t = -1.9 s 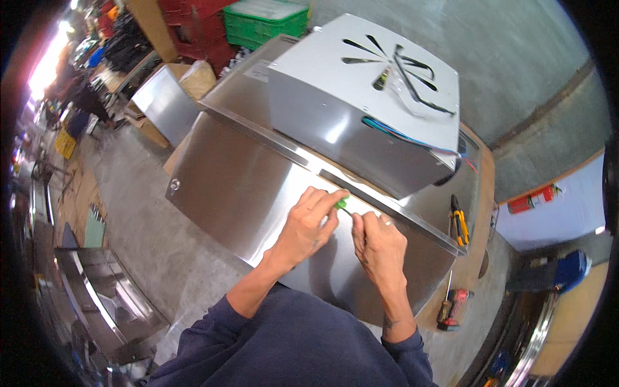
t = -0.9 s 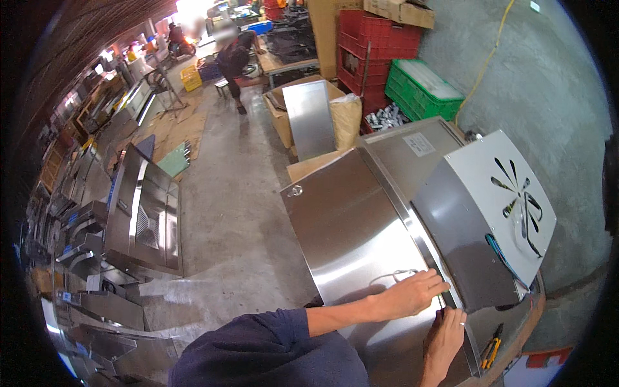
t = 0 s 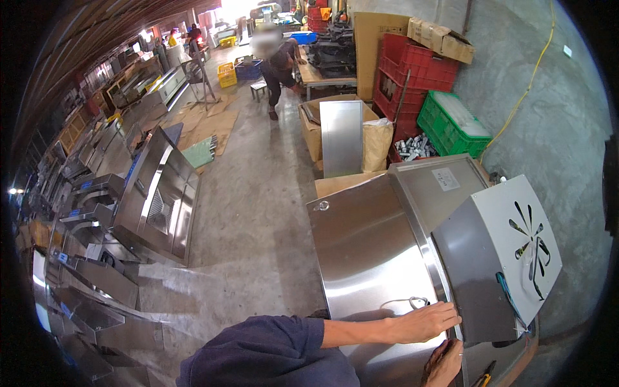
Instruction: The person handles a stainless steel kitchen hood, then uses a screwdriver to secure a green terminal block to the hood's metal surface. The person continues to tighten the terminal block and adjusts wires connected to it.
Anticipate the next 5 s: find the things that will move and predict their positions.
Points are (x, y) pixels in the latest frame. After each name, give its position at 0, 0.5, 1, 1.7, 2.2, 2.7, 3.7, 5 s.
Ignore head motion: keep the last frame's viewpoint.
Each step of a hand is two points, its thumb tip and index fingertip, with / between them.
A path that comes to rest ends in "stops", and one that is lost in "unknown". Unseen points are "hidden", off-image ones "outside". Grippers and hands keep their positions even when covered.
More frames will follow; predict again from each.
left hand: (443, 326)/(458, 318) (441, 331)/(457, 321) (442, 323)/(457, 313) (440, 327)/(454, 317) (436, 328)/(450, 320) (442, 332)/(456, 323) (439, 335)/(452, 326) (438, 338)/(458, 324)

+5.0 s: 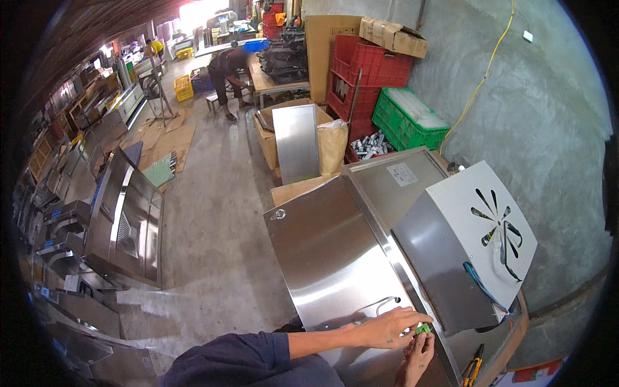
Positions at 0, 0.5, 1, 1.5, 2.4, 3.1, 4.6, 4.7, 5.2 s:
green terminal block: (423, 329) (424, 330) (421, 329) (422, 330) (400, 308) (406, 317) (403, 329) (399, 332) (383, 338)
small dark screwdriver: hidden hidden hidden hidden (431, 341) hidden (457, 348) stops
teal, red and blue wire bundle: (485, 290) (485, 290) (485, 290) (485, 290) (485, 290) (485, 290) (454, 316) stops
left hand: (414, 334)/(432, 318) (415, 335)/(430, 320) (413, 334)/(428, 321) (413, 335)/(425, 322) (388, 315)/(404, 303) (406, 326)/(418, 309) (399, 337)/(410, 325) (394, 337)/(404, 327) (376, 341)/(388, 330)
right hand: (425, 332)/(419, 336) (425, 334)/(418, 335) (423, 332)/(416, 332) (423, 333)/(416, 330) (425, 345)/(435, 336) (483, 342)/(493, 341) (424, 348)/(428, 341) stops

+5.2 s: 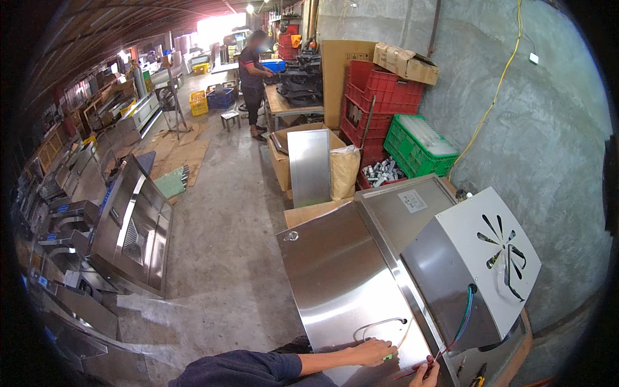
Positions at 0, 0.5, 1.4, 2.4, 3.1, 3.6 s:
green terminal block: (388, 357) (386, 361) hidden (397, 368) stops
left hand: (381, 361)/(393, 350) (379, 365)/(392, 352) (417, 371)/(435, 366) (453, 343)/(451, 340) (461, 343)/(456, 339) (467, 341)/(460, 343)
right hand: (426, 364)/(431, 357) (424, 364)/(429, 356) (416, 367)/(425, 360) (473, 336)/(471, 329) (480, 337)/(478, 334) (491, 340)/(491, 338)

